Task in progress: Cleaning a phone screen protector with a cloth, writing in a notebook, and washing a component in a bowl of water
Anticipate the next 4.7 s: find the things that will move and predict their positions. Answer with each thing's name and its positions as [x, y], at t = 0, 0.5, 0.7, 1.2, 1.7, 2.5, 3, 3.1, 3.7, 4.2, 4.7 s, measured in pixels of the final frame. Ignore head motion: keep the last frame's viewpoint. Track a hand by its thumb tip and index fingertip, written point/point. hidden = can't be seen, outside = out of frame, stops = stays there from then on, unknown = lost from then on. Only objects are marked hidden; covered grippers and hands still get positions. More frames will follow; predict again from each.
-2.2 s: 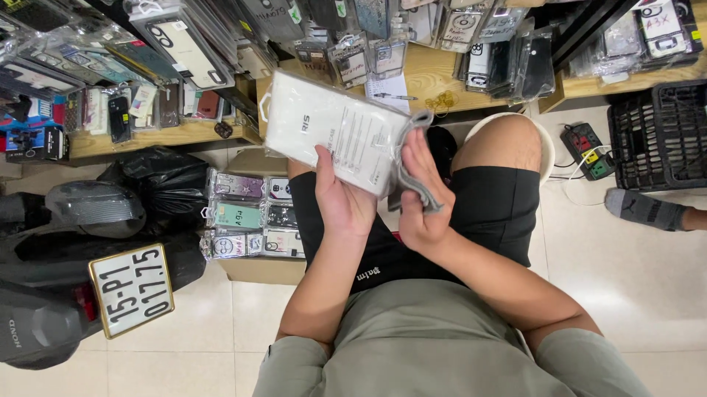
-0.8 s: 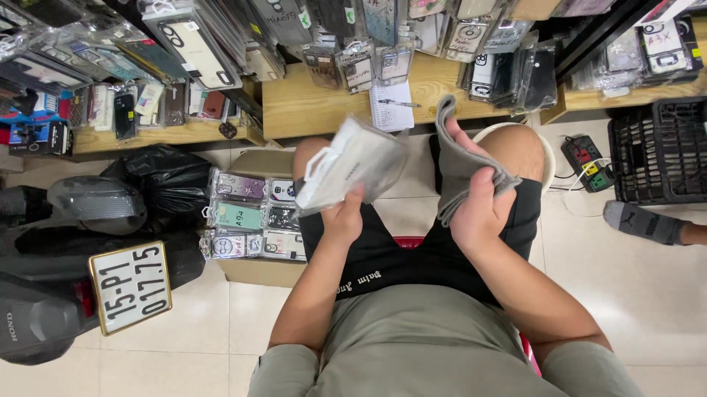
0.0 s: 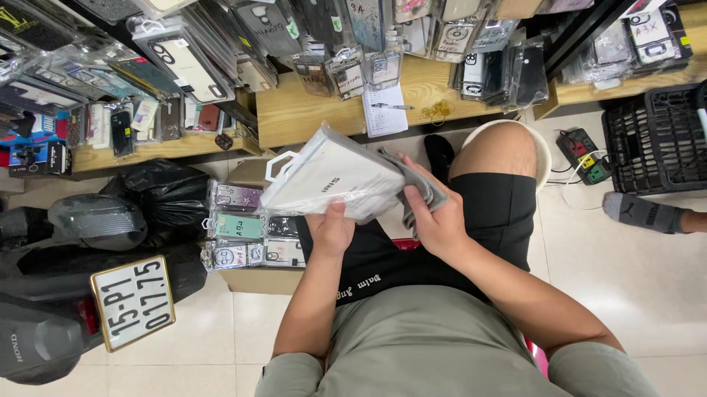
white IRIS phone case package: [335, 179] [368, 198] [354, 193] [343, 164] [366, 182] [429, 102] [416, 114] [415, 114] [409, 111] [404, 83] [390, 80]
gray cleaning cloth: [413, 185] [418, 179] [407, 178] [413, 200] [419, 235] [454, 178] [448, 167] [446, 166] [454, 150] [450, 148] [410, 39]
clear plastic sleeve: [329, 176] [365, 200] [351, 195] [329, 152] [304, 131] [255, 122] [329, 135] [329, 132] [333, 85] stops
left hand: [338, 199]/[317, 168] [375, 198]/[374, 180] [364, 208]/[364, 193] [348, 184]/[330, 156] [327, 161]/[323, 151] [251, 132]/[258, 137] [319, 124]/[310, 134] [326, 125]/[309, 136] [325, 111]/[321, 115] [435, 111]/[376, 26] [394, 117]/[368, 34]
right hand: [411, 185]/[407, 160] [421, 194]/[407, 152] [402, 180]/[391, 148] [410, 172]/[401, 186] [422, 181]/[408, 191] [455, 131]/[450, 135] [448, 134]/[443, 140] [447, 133]/[443, 137] [438, 144]/[444, 142] [444, 137]/[443, 132] [421, 22]/[406, 16]

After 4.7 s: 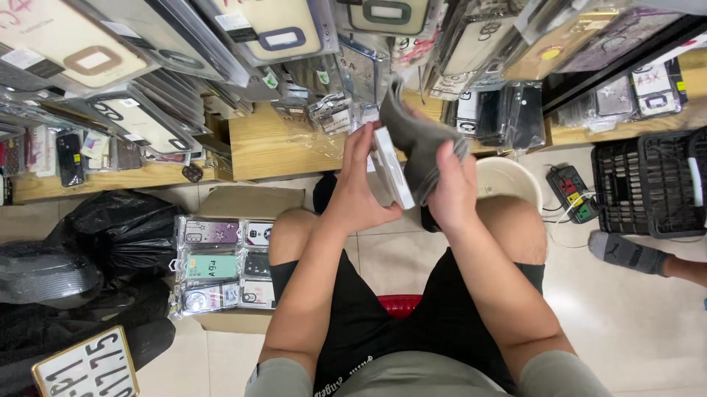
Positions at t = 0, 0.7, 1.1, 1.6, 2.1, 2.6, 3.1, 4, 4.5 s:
white IRIS phone case package: [391, 168] [402, 173] [396, 177] [393, 175] [387, 172] [394, 189] [401, 193] [395, 201] [389, 198]
gray cleaning cloth: [420, 141] [418, 149] [409, 144] [413, 158] [412, 166] [419, 160] [414, 153] [414, 144] [445, 135]
left hand: [394, 202]/[367, 119] [400, 208]/[387, 130] [399, 202]/[387, 133] [404, 191]/[382, 133] [402, 187]/[385, 132] [397, 214]/[397, 144] [399, 217]/[405, 152] [392, 246]/[403, 142] [389, 246]/[399, 153]
right hand: [437, 131]/[414, 109] [442, 160]/[418, 126] [411, 164]/[401, 115] [419, 171]/[393, 141] [420, 178]/[401, 144] [440, 157]/[403, 121] [431, 161]/[398, 134] [425, 146]/[397, 129] [474, 120]/[471, 117]

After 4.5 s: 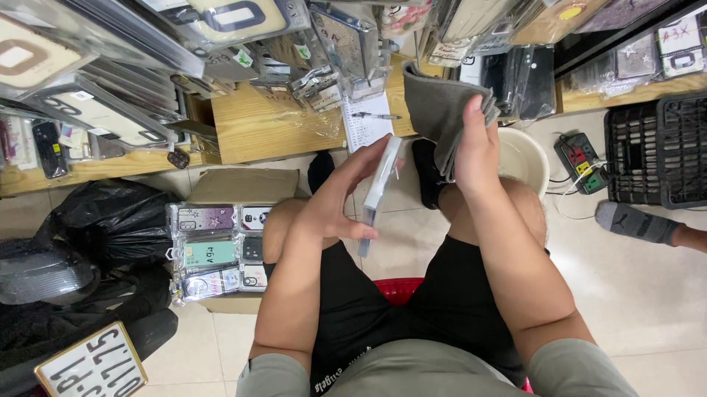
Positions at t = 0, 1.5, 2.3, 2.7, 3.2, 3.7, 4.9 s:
white IRIS phone case package: [379, 193] [357, 145] [347, 132] [331, 131] [327, 133] [378, 148] [353, 134]
gray cleaning cloth: [442, 112] [398, 164] [415, 143] [374, 160] [367, 166] [422, 140] [411, 150]
left hand: [380, 246]/[389, 140] [385, 161]/[332, 105] [373, 156]/[307, 95] [362, 134]/[297, 112] [362, 149]/[290, 115] [396, 173]/[348, 108] [378, 162]/[319, 96]
right hand: [474, 96]/[472, 91] [404, 168]/[381, 150] [428, 153]/[416, 129] [366, 174]/[362, 140] [359, 193]/[350, 161] [462, 137]/[430, 100] [411, 149]/[407, 131]

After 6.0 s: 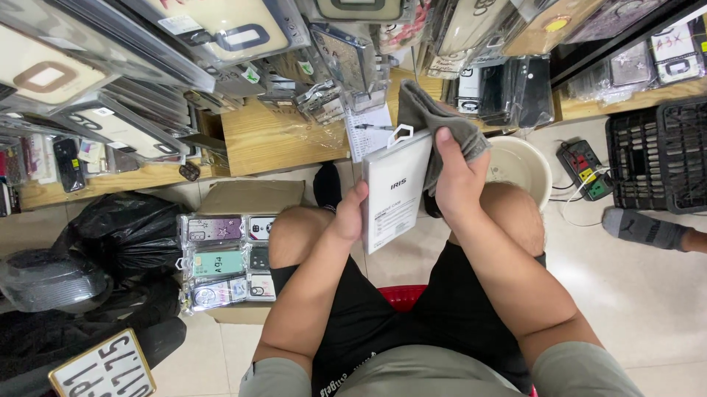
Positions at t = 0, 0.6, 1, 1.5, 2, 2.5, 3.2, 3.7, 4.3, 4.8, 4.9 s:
white IRIS phone case package: [395, 190] [392, 181] [386, 169] [358, 148] [344, 142] [350, 156] [346, 159] [341, 146] [362, 184] [326, 144] [315, 147]
gray cleaning cloth: [440, 127] [405, 145] [402, 145] [401, 168] [392, 161] [411, 149] [349, 192] [447, 217] [344, 143] [340, 196] [334, 206]
left hand: [364, 177]/[393, 161] [410, 222]/[383, 136] [400, 201]/[370, 128] [386, 176]/[331, 110] [372, 167]/[317, 105] [364, 177]/[324, 106] [288, 134]/[359, 118] [281, 113]/[327, 82] [317, 115]/[357, 103] [270, 116]/[329, 92] [261, 111]/[315, 87]
right hand: [442, 121]/[432, 121] [417, 174]/[399, 129] [407, 159]/[382, 128] [391, 143]/[381, 154] [385, 166]/[375, 153] [430, 130]/[428, 135] [340, 241]/[316, 194] [466, 212]/[435, 172] [337, 200]/[320, 129] [346, 250]/[315, 201] [344, 257]/[311, 212]

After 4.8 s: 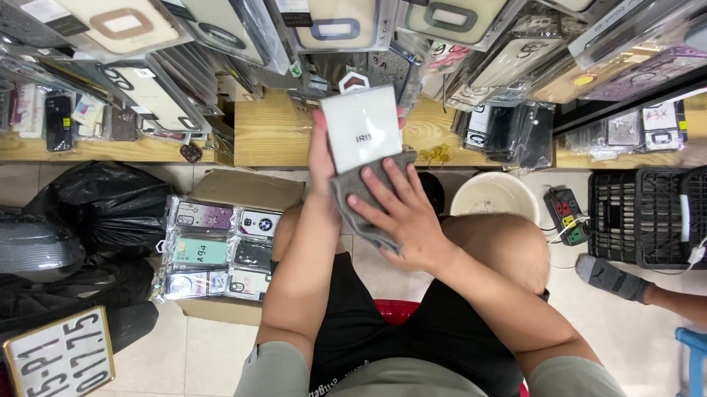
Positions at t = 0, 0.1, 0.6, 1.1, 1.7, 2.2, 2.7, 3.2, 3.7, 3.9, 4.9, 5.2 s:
white IRIS phone case package: [366, 147] [355, 148] [363, 142] [394, 187] [402, 176] [332, 139] [378, 159] [368, 144] [330, 145] [334, 144] [336, 149] [332, 142]
gray cleaning cloth: [373, 198] [365, 208] [371, 186] [392, 145] [440, 121] [390, 171] [429, 153] [378, 176] [434, 169] [388, 179] [408, 158] [422, 156]
left hand: [319, 110]/[378, 99] [313, 103]/[365, 91] [321, 107]/[364, 97] [370, 151]/[391, 118] [370, 144]/[405, 125] [298, 109]/[335, 92] [361, 108]/[378, 94] [326, 115]/[368, 102] [267, 125]/[302, 113] [288, 125]/[311, 116] [278, 137]/[311, 129] [267, 128]/[297, 117]
right hand: [372, 252]/[347, 200] [367, 259]/[341, 210] [370, 230]/[349, 179] [388, 178]/[382, 125] [429, 145]/[428, 101] [394, 197]/[375, 166] [427, 159]/[433, 143] [384, 212]/[353, 188] [445, 159]/[434, 151] [411, 243]/[367, 183] [402, 184]/[401, 143] [431, 155]/[425, 138]

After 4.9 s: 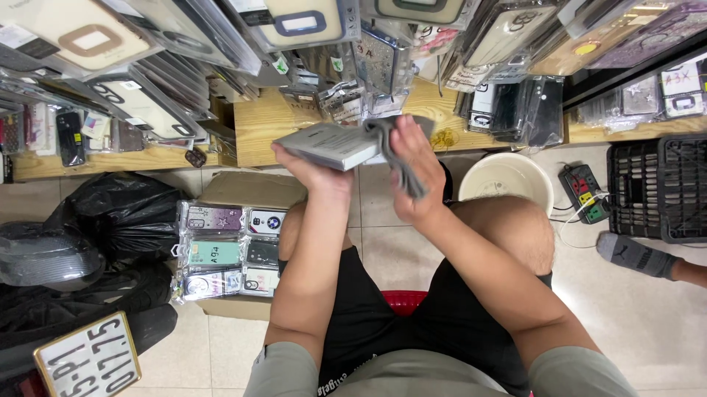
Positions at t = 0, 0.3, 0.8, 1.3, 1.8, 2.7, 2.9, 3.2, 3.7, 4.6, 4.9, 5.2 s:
white IRIS phone case package: [329, 146] [325, 139] [351, 139] [397, 175] [346, 128] [398, 153] [394, 159] [353, 132] [303, 119] [401, 175] [377, 134] [348, 125]
gray cleaning cloth: [399, 151] [418, 146] [367, 182] [410, 117] [385, 163] [458, 104] [447, 110] [409, 145] [400, 168] [416, 129] [381, 179] [365, 204]
left hand: [267, 140]/[304, 127] [255, 132]/[288, 117] [302, 122]/[350, 108] [363, 154]/[378, 106] [337, 108]/[300, 92] [366, 126]/[382, 128] [353, 124]/[378, 122] [307, 111]/[333, 110] [252, 113]/[280, 92] [378, 139]/[415, 126] [340, 124]/[399, 120] [308, 119]/[368, 103]
right hand: [395, 178]/[391, 135] [426, 144]/[420, 127] [371, 224]/[337, 182] [402, 139]/[397, 95] [376, 173]/[369, 148] [460, 121]/[451, 68] [437, 135]/[443, 87] [402, 169]/[395, 131] [398, 168]/[381, 145] [389, 162]/[406, 101] [357, 223]/[351, 172] [351, 241]/[334, 205]

